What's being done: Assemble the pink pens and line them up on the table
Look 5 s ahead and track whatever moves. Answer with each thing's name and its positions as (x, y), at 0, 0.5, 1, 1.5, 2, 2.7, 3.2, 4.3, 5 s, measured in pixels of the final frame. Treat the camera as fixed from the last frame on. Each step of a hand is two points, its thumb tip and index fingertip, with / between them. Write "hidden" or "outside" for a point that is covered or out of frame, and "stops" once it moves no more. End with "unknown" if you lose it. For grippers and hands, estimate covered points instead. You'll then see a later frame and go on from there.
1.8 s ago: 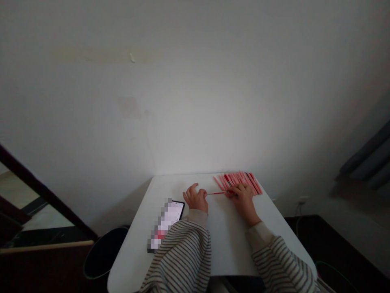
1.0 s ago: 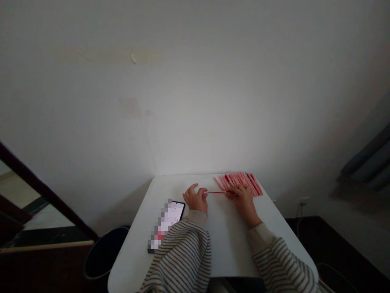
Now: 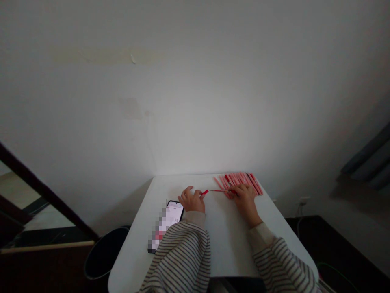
red pen grip sleeve: (205, 192) (206, 193) (208, 194) (211, 195) (213, 195) (216, 190) (216, 191) (215, 194) (214, 196)
small silver pen tip: hidden hidden hidden hidden hidden (199, 196) (205, 193) (209, 195) hidden
left hand: (201, 196)/(201, 194) (202, 194)/(202, 193) (203, 194)/(204, 192) (206, 195)/(207, 194) (208, 194)/(209, 193) (198, 199)/(196, 197) (202, 197)/(203, 195) (206, 196)/(207, 195) (207, 197)/(208, 198)

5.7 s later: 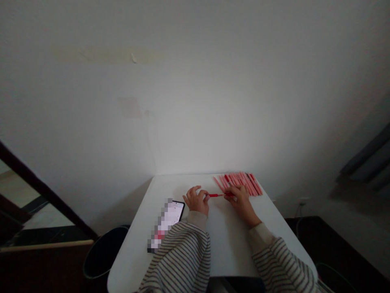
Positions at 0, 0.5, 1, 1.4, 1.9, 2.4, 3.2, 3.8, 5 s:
left hand: (207, 196)/(207, 195) (207, 195)/(207, 195) (206, 195)/(207, 195) (206, 194)/(205, 195) (205, 193)/(203, 195) (205, 193)/(205, 196) (205, 193)/(205, 196) (208, 192)/(206, 193) (208, 204)/(206, 195)
right hand: (225, 195)/(225, 192) (224, 194)/(225, 190) (226, 192)/(227, 193) (225, 194)/(226, 192) (225, 193)/(225, 188) (227, 192)/(225, 194) (227, 192)/(225, 193) (229, 188)/(230, 183) (241, 184)/(239, 189)

